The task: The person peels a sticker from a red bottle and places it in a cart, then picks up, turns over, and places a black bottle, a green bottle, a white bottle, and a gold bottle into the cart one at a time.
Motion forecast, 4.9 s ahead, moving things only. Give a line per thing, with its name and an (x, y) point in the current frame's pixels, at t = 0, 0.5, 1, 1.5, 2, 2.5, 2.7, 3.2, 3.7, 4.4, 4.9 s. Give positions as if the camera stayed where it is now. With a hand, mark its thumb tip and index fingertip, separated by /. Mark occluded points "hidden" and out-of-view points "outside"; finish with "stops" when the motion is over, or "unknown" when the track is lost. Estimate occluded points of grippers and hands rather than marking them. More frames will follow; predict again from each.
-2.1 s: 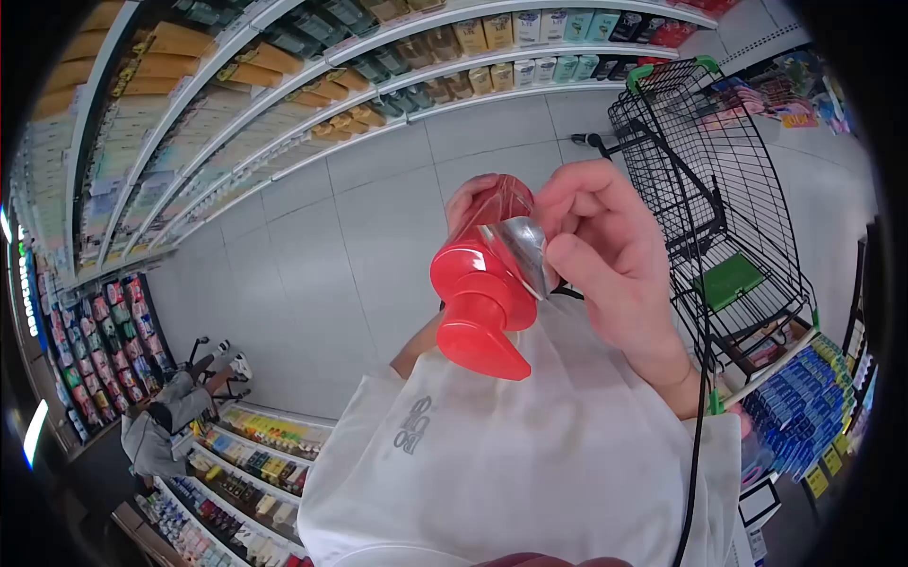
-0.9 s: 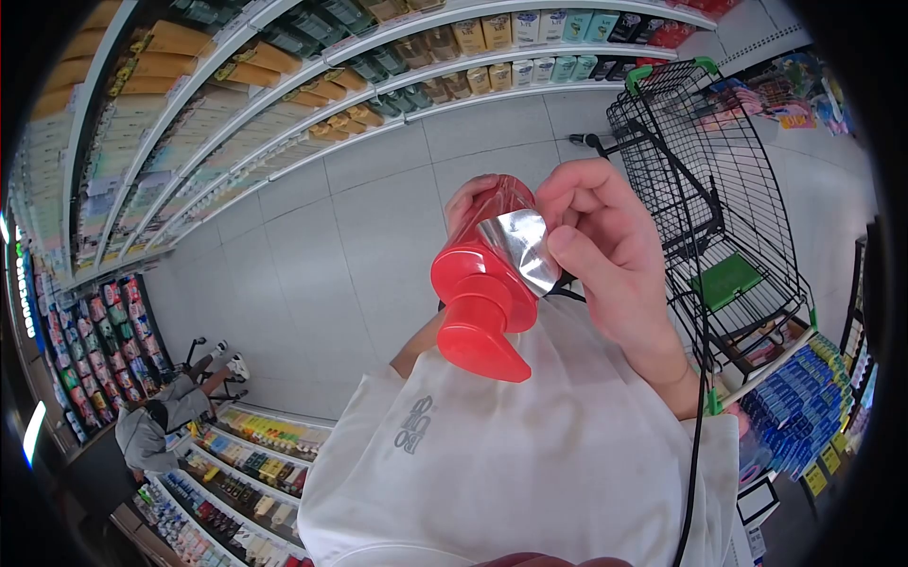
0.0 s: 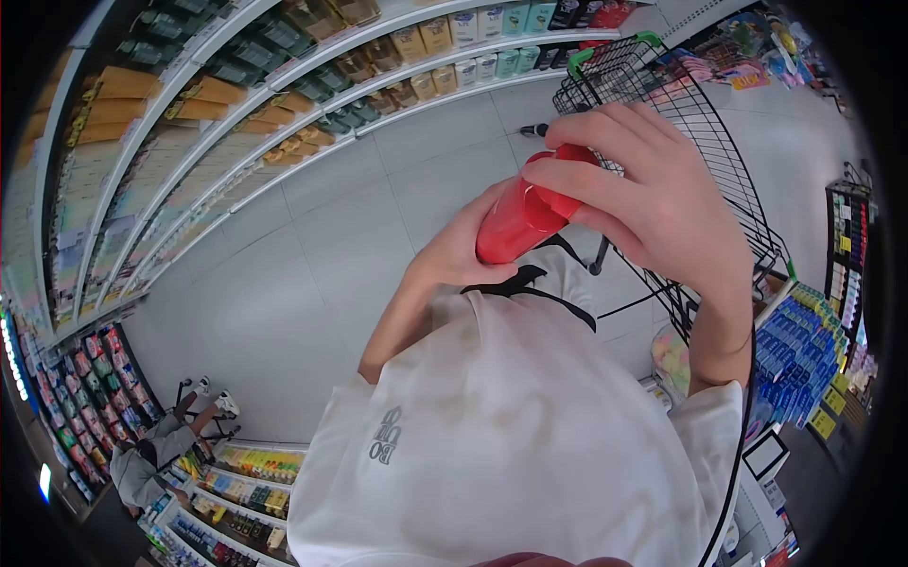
red pump bottle: (528, 210) (694, 170) (687, 197) (621, 250) (621, 246) (633, 231) (619, 229) (619, 229) (619, 229) hidden hidden
left hand: (517, 270)/(524, 180) (598, 164)/(597, 107) (507, 142)/(505, 147) (435, 238)/(431, 245) (485, 180)/(479, 187) (465, 209)/(459, 218) (449, 182)/(452, 193) (390, 204)/(392, 213) (362, 168)/(367, 174) (388, 231)/(393, 234) (342, 190)/(346, 193)
right hand: (584, 209)/(551, 172) (770, 172)/(781, 154) (703, 187)/(712, 197) (638, 241)/(640, 254) (641, 240)/(638, 251) (656, 202)/(652, 207) (634, 149)/(630, 152) (607, 135)/(610, 146) (590, 119)/(596, 130) unknown

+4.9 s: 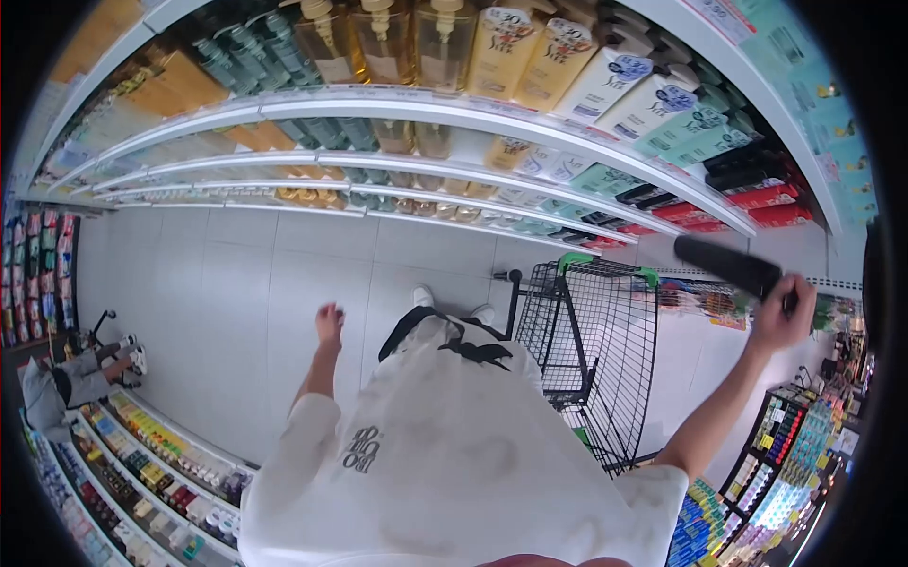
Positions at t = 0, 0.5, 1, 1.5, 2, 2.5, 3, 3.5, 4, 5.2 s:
black pump bottle: (735, 268) (601, 336) (535, 340) (506, 345) (480, 326) (479, 297) (486, 260) (551, 239) (528, 251) (432, 277)
left hand: (335, 303)/(337, 304) (560, 362)/(605, 293) (513, 329)/(549, 324) (473, 288)/(517, 318) (436, 294)/(477, 315) (425, 280)/(473, 279) (453, 217)/(517, 225) (564, 188)/(553, 164) (597, 214)/(603, 204) (386, 254)/(422, 158)
right hand: (789, 273)/(789, 274) (633, 311)/(642, 312) (598, 291)/(580, 230) (523, 290)/(515, 253) (521, 275)/(478, 237) (528, 282)/(499, 251) (525, 327)/(462, 295) (559, 305)/(563, 257) (593, 301)/(576, 264) (389, 327)/(394, 281)

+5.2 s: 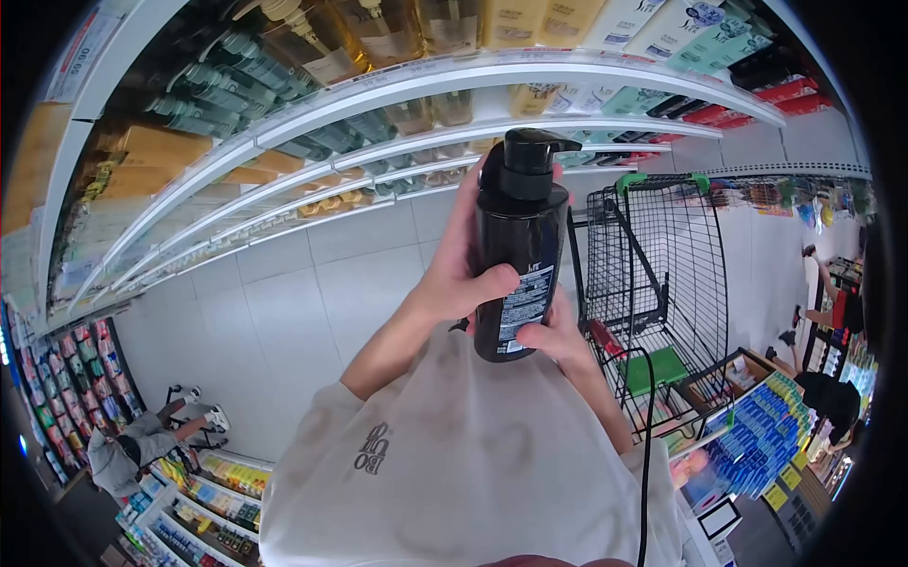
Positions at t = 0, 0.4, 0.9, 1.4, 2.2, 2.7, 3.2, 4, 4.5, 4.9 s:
black pump bottle: (518, 255) (502, 291) (525, 312) (615, 367) (636, 395) (633, 399) (643, 408) (652, 426) (640, 406) (646, 439)
left hand: (524, 276)/(502, 140) (501, 322)/(493, 173) (531, 336)/(517, 202) (625, 403)/(618, 275) (664, 404)/(641, 398) (661, 411)/(650, 412) (658, 417)/(653, 417) (659, 425)/(650, 423) (660, 443)/(648, 450) (660, 459)/(648, 464)
right hand: (518, 337)/(496, 280) (493, 362)/(482, 300) (519, 378)/(505, 317) (609, 423)/(573, 362) (636, 449)/(611, 390) (636, 451)/(607, 390) (636, 452)/(604, 417) (646, 461)/(603, 441) (600, 398)/(575, 387) (635, 436)/(609, 422)

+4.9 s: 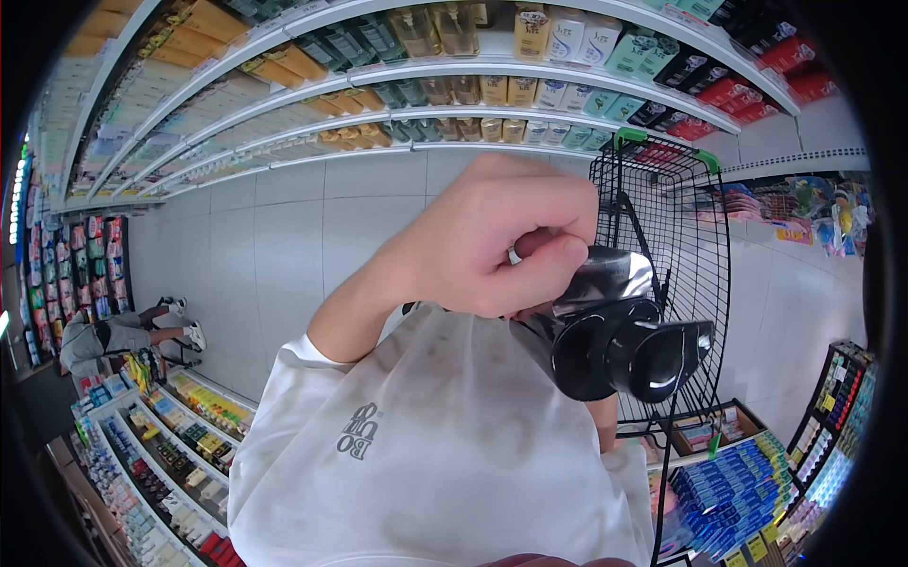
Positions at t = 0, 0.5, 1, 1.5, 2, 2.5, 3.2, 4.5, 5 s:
black pump bottle: (589, 344) (564, 357) (549, 360) (550, 358) (555, 355) (551, 341) (539, 218) (505, 173) (443, 103)
left hand: (567, 246)/(546, 255) (558, 280)/(543, 279) (552, 285)/(530, 282) (555, 279)/(531, 280) (561, 271)/(542, 273) (555, 265)/(536, 262) (527, 131)/(570, 141) (471, 86)/(523, 98) (409, 39)/(457, 50)
right hand: (572, 337)/(535, 298) (584, 339)/(529, 275) (559, 336)/(531, 274) (542, 337)/(533, 271) (543, 330)/(539, 264) (546, 326)/(542, 264) (543, 273)/(552, 222) (509, 233)/(524, 186) (447, 158)/(474, 120)

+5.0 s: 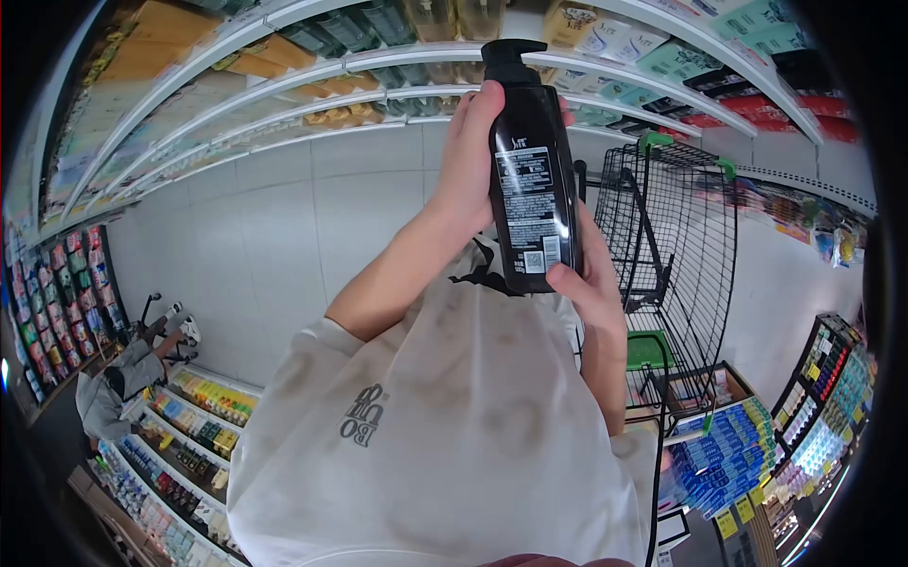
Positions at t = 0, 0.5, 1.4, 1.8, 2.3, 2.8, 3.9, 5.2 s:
black pump bottle: (532, 181) (518, 114) (548, 53) (527, 68) (500, 88) (463, 106) (482, 107) (498, 103)
left hand: (490, 81)/(544, 99) (510, 13)/(564, 45) (504, 102)/outside (458, 95)/outside (441, 137)/outside (401, 147)/(430, 29) (405, 204)/(439, 22) (501, 175)/(518, 109)
right hand: (546, 269)/(554, 190) (524, 197)/(517, 140) (459, 207)/(562, 109) (438, 241)/(541, 118) (449, 258)/(507, 135) (408, 271)/(488, 136) (424, 266)/(490, 134) (507, 238)/(553, 163)

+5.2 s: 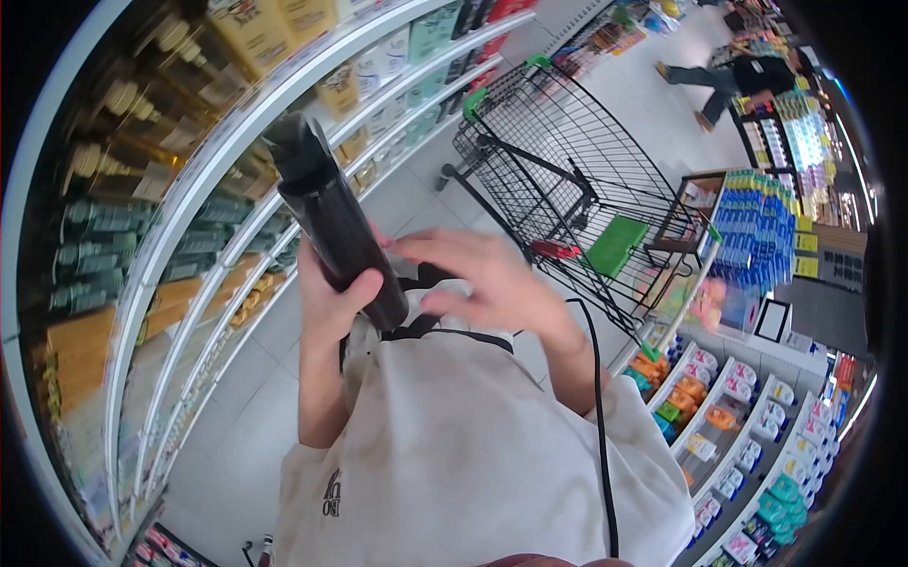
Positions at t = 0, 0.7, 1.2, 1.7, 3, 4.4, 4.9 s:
black pump bottle: (338, 227) (576, 223) (668, 144) (573, 191) (571, 237) hidden hidden
black wire shopping cart with green trim: (575, 191) (575, 191) (575, 191) (575, 191) (575, 191) (547, 164) (519, 188)
left hand: (383, 274)/(354, 213) (527, 296)/(562, 219) (578, 168)/(575, 140) (406, 280)/(403, 287) (415, 294)/(413, 300) (349, 335)/(348, 331) (353, 353)/(355, 350)
right hand: (428, 302)/(407, 228) (662, 226)/(620, 178) (691, 161)/(696, 141) (585, 187)/(596, 191) (588, 233)/(590, 236) (506, 204)/(500, 213) (494, 211)/(500, 214)

